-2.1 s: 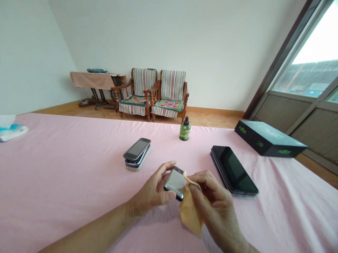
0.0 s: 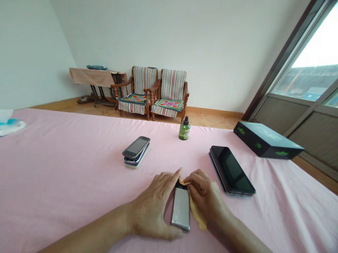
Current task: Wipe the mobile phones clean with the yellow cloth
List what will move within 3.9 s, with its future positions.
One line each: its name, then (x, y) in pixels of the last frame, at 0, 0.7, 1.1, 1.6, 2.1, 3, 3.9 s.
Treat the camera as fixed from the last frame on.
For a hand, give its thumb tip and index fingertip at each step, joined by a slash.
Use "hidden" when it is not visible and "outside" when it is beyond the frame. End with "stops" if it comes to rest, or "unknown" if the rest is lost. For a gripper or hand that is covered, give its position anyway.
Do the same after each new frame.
yellow cloth: (196, 211) (197, 211) (198, 215) (199, 211) (200, 217) (199, 213) (200, 214)
left hand: (180, 240)/(184, 170) (184, 236)/(185, 182) (186, 239)/(185, 184) (186, 239)/(184, 183) stops
right hand: (189, 184)/(182, 186) (191, 183)/(182, 184) (191, 189)/(183, 195) (193, 188)/(183, 192) stops

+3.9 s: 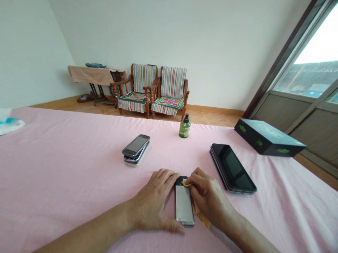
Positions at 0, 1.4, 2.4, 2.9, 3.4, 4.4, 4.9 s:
yellow cloth: (200, 212) (183, 192) (180, 183) (185, 181) (185, 181) (176, 199) (186, 224)
right hand: (194, 187)/(185, 190) (191, 196)/(181, 199) (187, 186)/(179, 189) (191, 185)/(184, 189) (192, 185)/(184, 189) (188, 204)/(175, 213) (206, 225)/(183, 247)

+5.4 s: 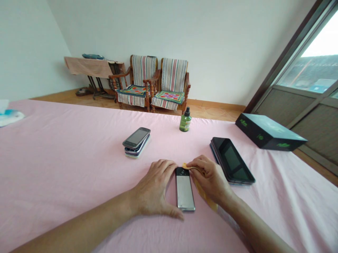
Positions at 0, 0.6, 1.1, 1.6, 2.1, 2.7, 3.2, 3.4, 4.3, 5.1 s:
yellow cloth: (205, 195) (205, 198) (181, 175) (183, 175) (179, 175) (182, 175) (184, 176) (211, 203) (206, 201) (204, 200)
left hand: (187, 221)/(183, 168) (186, 220)/(182, 170) (186, 218)/(181, 173) (186, 219)/(181, 173) (187, 220)/(182, 173) (187, 219)/(182, 172) (187, 220)/(183, 171) (187, 220)/(182, 170) (186, 217)/(186, 176) (187, 216)/(186, 181)
right hand: (192, 168)/(185, 168) (196, 174)/(188, 175) (187, 179)/(179, 182) (188, 179)/(181, 182) (186, 179)/(178, 182) (188, 179)/(180, 181) (190, 180)/(182, 186) (201, 176)/(193, 178) (197, 174)/(190, 176) (197, 174)/(189, 175)

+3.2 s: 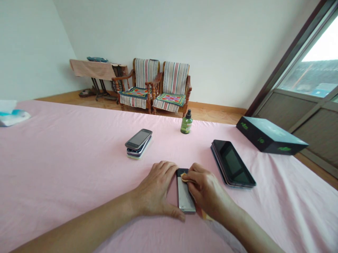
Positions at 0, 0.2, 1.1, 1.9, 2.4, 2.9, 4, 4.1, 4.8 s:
yellow cloth: (185, 178) (211, 206) (206, 203) (204, 202) (186, 178) (187, 179) (202, 199) (203, 198) (183, 179)
left hand: (188, 221)/(184, 173) (187, 222)/(183, 172) (187, 219)/(187, 177) (187, 218)/(187, 183) (187, 213)/(186, 170) (187, 213)/(185, 171) (187, 214)/(186, 169) (187, 213)/(186, 169) (185, 215)/(185, 170)
right hand: (191, 182)/(183, 188) (202, 178)/(193, 180) (198, 176)/(191, 178) (197, 176)/(189, 177) (192, 181)/(182, 184) (194, 182)/(184, 183) (196, 180)/(187, 183) (196, 177)/(187, 179) (188, 182)/(179, 186)

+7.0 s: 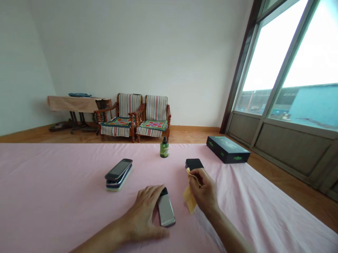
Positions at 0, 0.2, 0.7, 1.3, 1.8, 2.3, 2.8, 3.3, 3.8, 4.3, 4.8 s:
silver keypad phone: (166, 207) (168, 209) (172, 183) (159, 202) (171, 192) (184, 181) (183, 180) stops
yellow cloth: (190, 196) (195, 193) (198, 190) (201, 187) (205, 185) (203, 187) (201, 188) (198, 192) (198, 195) (197, 194) (194, 198)
dark gray touchscreen phone: (119, 169) (119, 169) (119, 169) (119, 169) (119, 169) (119, 169) (119, 169) (125, 165) (142, 185) (156, 208) (157, 207)
left hand: (165, 239)/(166, 187) (167, 234)/(172, 186) (174, 186)/(172, 175) (161, 220)/(158, 183) (173, 213)/(170, 173) (188, 196)/(184, 164) (185, 196)/(180, 164) (131, 167)/(126, 153) (143, 191)/(143, 172) (159, 218)/(155, 182) (162, 241)/(156, 189)
right hand: (192, 177)/(190, 177) (198, 172)/(197, 172) (201, 170)/(202, 170) (205, 169)/(207, 169) (211, 167)/(212, 167) (207, 169)/(208, 168) (205, 171)/(206, 170) (200, 175)/(201, 173) (198, 176)/(200, 175) (198, 176)/(199, 175) (195, 178)/(195, 178)

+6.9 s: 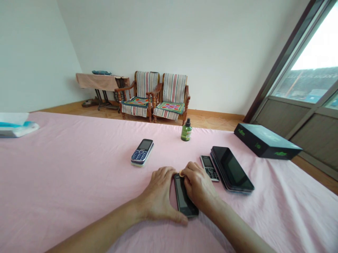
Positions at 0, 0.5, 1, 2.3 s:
yellow cloth: (182, 174) (185, 174) (209, 203) (180, 172)
right hand: (185, 177)/(178, 181) (192, 177)/(183, 179) (196, 186)/(188, 189) (187, 179)/(176, 183)

